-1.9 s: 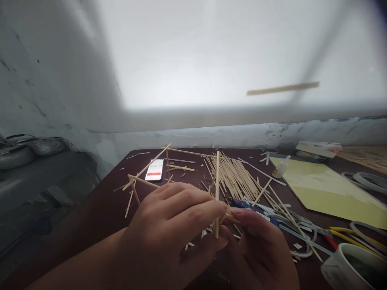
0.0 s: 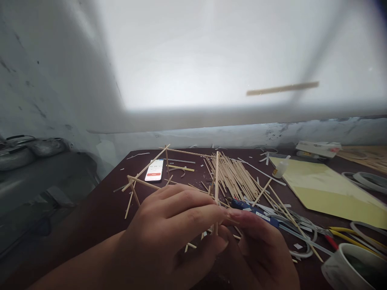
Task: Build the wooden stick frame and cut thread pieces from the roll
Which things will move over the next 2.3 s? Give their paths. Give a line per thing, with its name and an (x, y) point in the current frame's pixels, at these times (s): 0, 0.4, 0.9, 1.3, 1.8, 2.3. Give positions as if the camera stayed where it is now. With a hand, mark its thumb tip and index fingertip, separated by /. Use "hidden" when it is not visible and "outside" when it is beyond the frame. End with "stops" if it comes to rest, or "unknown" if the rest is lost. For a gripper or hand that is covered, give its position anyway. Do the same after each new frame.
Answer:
left hand: (223, 228)/(243, 217) (222, 227)/(242, 215) (222, 231)/(242, 214) (221, 227)/(237, 215) (222, 229)/(236, 219) (219, 228)/(233, 216)

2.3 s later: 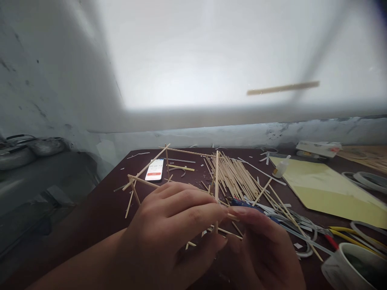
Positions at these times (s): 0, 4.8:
wooden stick frame: (175, 189) (177, 198)
right hand: (228, 235)/(242, 211) (239, 197)/(245, 187)

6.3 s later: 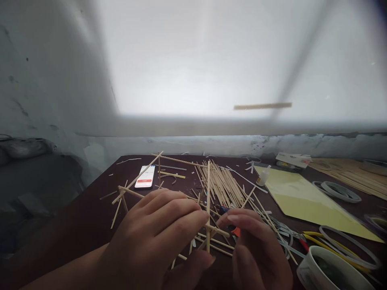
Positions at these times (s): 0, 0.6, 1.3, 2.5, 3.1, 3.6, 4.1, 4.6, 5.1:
left hand: (204, 245)/(213, 220) (209, 244)/(220, 232) (209, 247)/(221, 234) (208, 247)/(220, 233) (207, 242)/(218, 230) stops
right hand: (237, 239)/(235, 220) (215, 241)/(227, 225) (214, 243)/(225, 227) (214, 242)/(225, 226) (211, 242)/(224, 227) (213, 242)/(223, 225) (214, 243)/(224, 225) (212, 243)/(222, 226) (215, 241)/(222, 226)

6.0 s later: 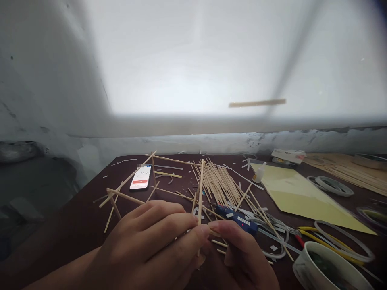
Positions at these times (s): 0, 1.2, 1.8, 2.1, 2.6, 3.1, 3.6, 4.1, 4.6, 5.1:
left hand: (197, 241)/(204, 235) (197, 245)/(208, 232) (197, 242)/(208, 231) (197, 245)/(208, 232) (190, 244)/(210, 233) (190, 245)/(211, 234) (190, 243)/(211, 232) (187, 241)/(210, 232) (196, 244)/(211, 231) (198, 239)/(209, 230)

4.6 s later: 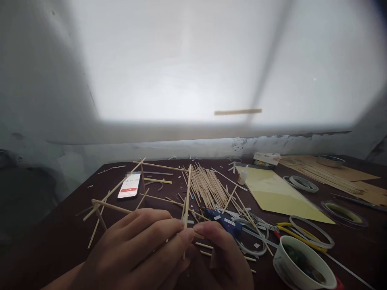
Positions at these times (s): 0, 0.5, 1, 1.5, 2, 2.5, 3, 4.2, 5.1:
wooden stick frame: (147, 207) (146, 207) (146, 207) (145, 207) (146, 208) (145, 207) (146, 208) (148, 210) (164, 175)
left hand: (182, 249)/(195, 235) (184, 244)/(194, 234) (183, 244)/(193, 234) (183, 246)/(192, 236) (183, 247)/(195, 232) (183, 248)/(195, 232) (183, 248)/(194, 231) (68, 228)/(74, 216) (137, 200)/(136, 200)
right hand: (194, 243)/(200, 229) (196, 242)/(200, 229) (194, 241)/(199, 229) (197, 244)/(201, 228) (196, 242)/(200, 228) (196, 241)/(200, 228) (196, 242)/(197, 229) (173, 248)/(171, 240) (190, 202)/(195, 191)

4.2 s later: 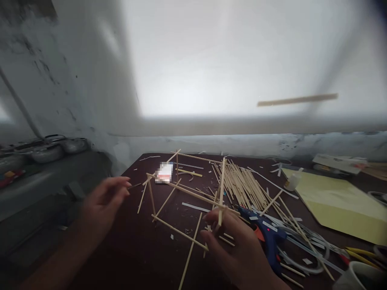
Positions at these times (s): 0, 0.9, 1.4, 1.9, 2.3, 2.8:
wooden stick frame: (185, 193) (198, 166) (201, 168) stops
left hand: (130, 194)/(133, 186) (173, 184)/(172, 185) (180, 179)/(178, 176) (169, 180)/(167, 174) (187, 216)/(199, 216) (189, 220)/(203, 219)
right hand: (206, 229)/(205, 223) (224, 194)/(229, 185) (237, 201)/(238, 188) unknown

